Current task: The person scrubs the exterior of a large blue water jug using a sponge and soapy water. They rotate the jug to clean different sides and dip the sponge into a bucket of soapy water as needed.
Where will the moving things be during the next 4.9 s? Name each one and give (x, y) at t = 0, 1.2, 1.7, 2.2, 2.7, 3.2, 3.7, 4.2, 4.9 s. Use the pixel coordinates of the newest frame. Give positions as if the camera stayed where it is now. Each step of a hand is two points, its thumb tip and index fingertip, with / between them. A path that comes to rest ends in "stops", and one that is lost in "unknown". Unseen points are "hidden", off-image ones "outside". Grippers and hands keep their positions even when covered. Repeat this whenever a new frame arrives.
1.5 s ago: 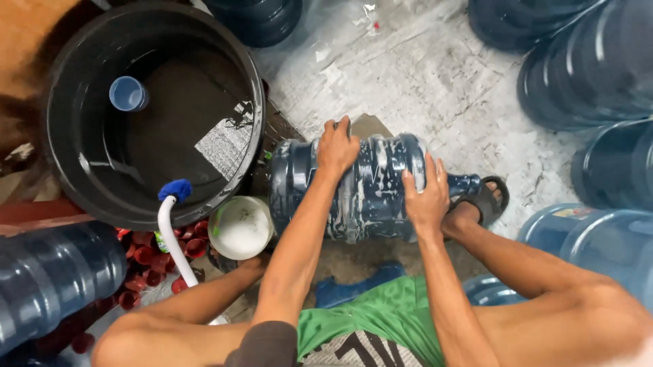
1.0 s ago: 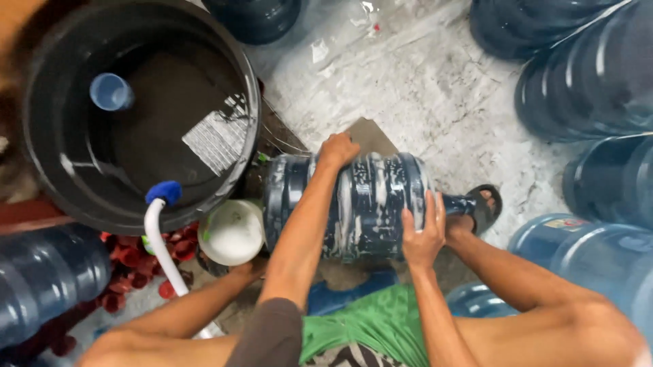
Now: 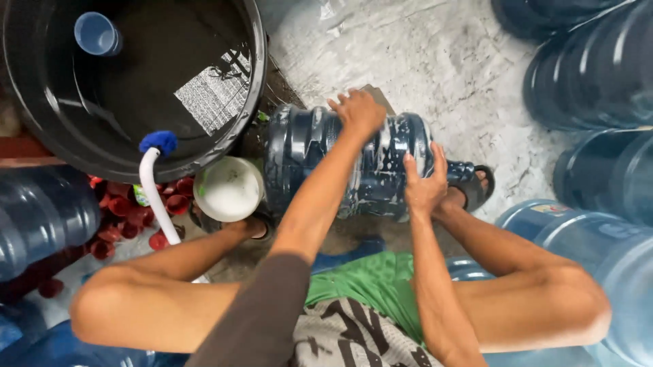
large blue soapy water jug: (355, 165) (356, 164) (357, 156) (357, 145) (357, 142) (357, 143) (357, 144) (366, 153) (374, 140)
dark scrubbing sponge: hidden hidden hidden hidden hidden hidden hidden (263, 158) (271, 174)
left hand: (378, 105)/(363, 95) (349, 122)/(342, 102) (354, 126)/(346, 98) (355, 133)/(344, 103) (389, 119)/(392, 93) (402, 130)/(404, 99) (360, 186)/(357, 154) (276, 174)/(248, 143) (280, 190)/(263, 165)
right hand: (407, 155)/(433, 143) (408, 153)/(433, 140) (407, 130)/(430, 120) (405, 105)/(425, 99) (419, 98)/(426, 95) (419, 98)/(429, 94) (407, 106)/(427, 96) (447, 147)/(456, 159) (461, 129)/(466, 131)

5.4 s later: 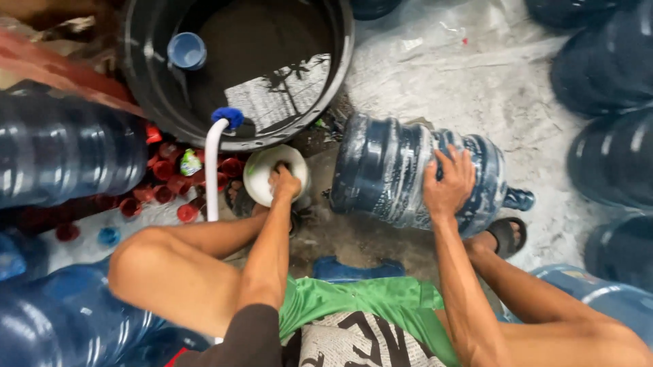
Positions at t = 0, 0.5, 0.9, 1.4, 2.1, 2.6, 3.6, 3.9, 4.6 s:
dark scrubbing sponge: (283, 168) (330, 164) (407, 121) (401, 112) hidden hidden (369, 152) (354, 129) (329, 143)
left hand: (295, 176)/(279, 164) (337, 182)/(321, 151) (413, 143)/(417, 112) (413, 123)/(404, 104) (416, 207)/(419, 173) (406, 191)/(417, 166) (376, 167)/(382, 142) (365, 145)/(363, 114) (343, 152)/(319, 129)
right hand: (431, 164)/(435, 153) (436, 162)/(439, 152) (439, 172)/(447, 160) (441, 170)/(448, 157) (441, 172)/(448, 158) (441, 162)/(448, 148) (442, 168)/(446, 157) (443, 164)/(447, 152) (515, 199)/(528, 214)

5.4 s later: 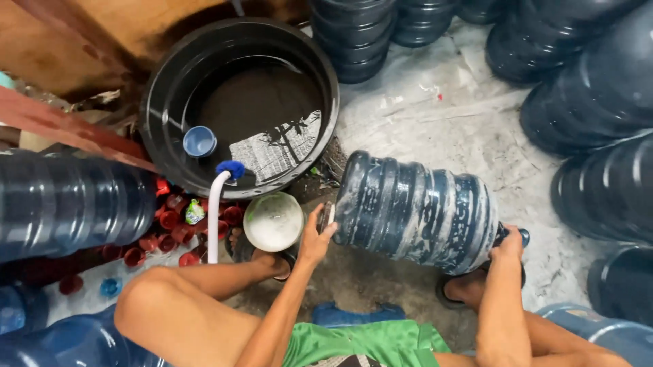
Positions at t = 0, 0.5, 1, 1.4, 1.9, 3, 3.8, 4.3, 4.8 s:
large blue soapy water jug: (418, 213) (425, 216) (425, 215) (426, 220) (423, 221) (422, 215) (424, 218) (432, 224) (423, 220)
dark scrubbing sponge: (325, 217) (341, 215) (350, 217) (352, 181) (358, 195) (353, 192) (349, 178) (362, 179) hidden
left hand: (335, 223)/(321, 203) (349, 227)/(334, 199) (363, 227)/(355, 199) (364, 193)/(350, 161) (371, 209)/(366, 183) (365, 201)/(360, 179) (359, 190)/(346, 160) (369, 190)/(365, 163) (383, 216)/(377, 189)
right hand: (509, 225)/(505, 227) (415, 194)/(432, 185) (415, 198)/(432, 184) (412, 211)/(432, 195) (410, 215)/(429, 198) (410, 205)/(428, 189) (413, 208)/(431, 191) (411, 226)/(432, 209) (409, 219)/(428, 203)

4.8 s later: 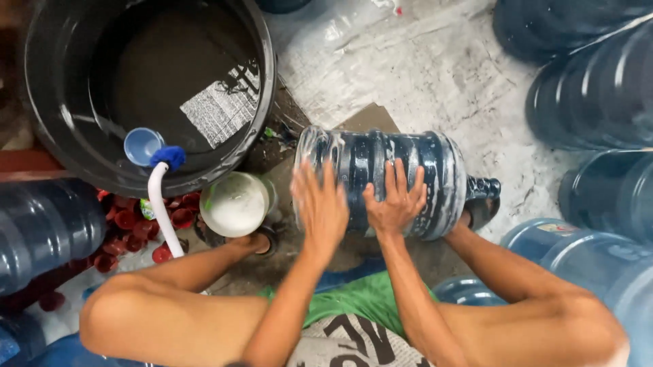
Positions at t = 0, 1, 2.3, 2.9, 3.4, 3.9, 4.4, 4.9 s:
large blue soapy water jug: (384, 183) (384, 177) (383, 159) (382, 173) (379, 181) (394, 171) (398, 188) (406, 181)
dark scrubbing sponge: hidden hidden (361, 151) (305, 157) (284, 210) (280, 190) (292, 146) (295, 144)
left hand: (339, 188)/(327, 159) (354, 167)/(361, 138) (373, 158)/(368, 129) (316, 166)/(293, 134) (296, 217)/(270, 186) (292, 196)/(263, 178) (299, 155)/(285, 127) (300, 152)/(288, 124)
right hand: (369, 185)/(387, 164) (378, 170)/(386, 149) (384, 129)/(388, 118) (426, 159)/(427, 144) (476, 165)/(477, 173) (545, 162)/(543, 166) (522, 176)/(535, 171) (530, 182)/(533, 183)

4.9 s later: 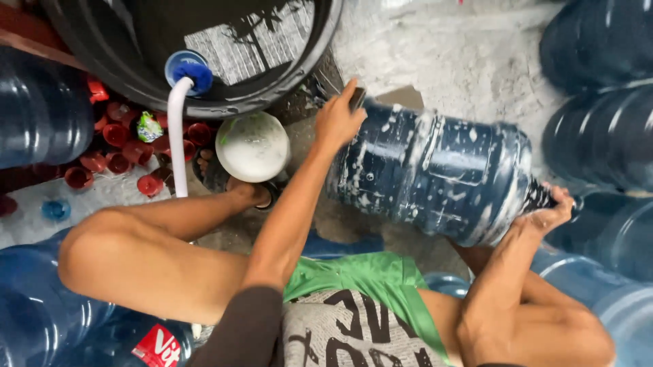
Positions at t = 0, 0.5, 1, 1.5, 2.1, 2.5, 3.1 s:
large blue soapy water jug: (434, 171) (434, 173) (435, 172) (434, 165) (449, 167) (448, 162) (441, 163)
dark scrubbing sponge: (356, 99) (346, 101) (344, 101) (335, 115) (344, 146) (345, 164) (349, 161)
left hand: (359, 109)/(353, 76) (354, 108)/(344, 79) (356, 111)/(345, 82) (350, 127)/(334, 95) (361, 150)/(334, 116) (359, 165)/(337, 134) (359, 164)/(344, 140)
right hand: (558, 197)/(560, 198) (558, 191)/(566, 191) (554, 196)/(556, 198) (548, 196)/(552, 199) (574, 183)/(573, 188) (577, 186)/(574, 187) (579, 182)/(579, 187)

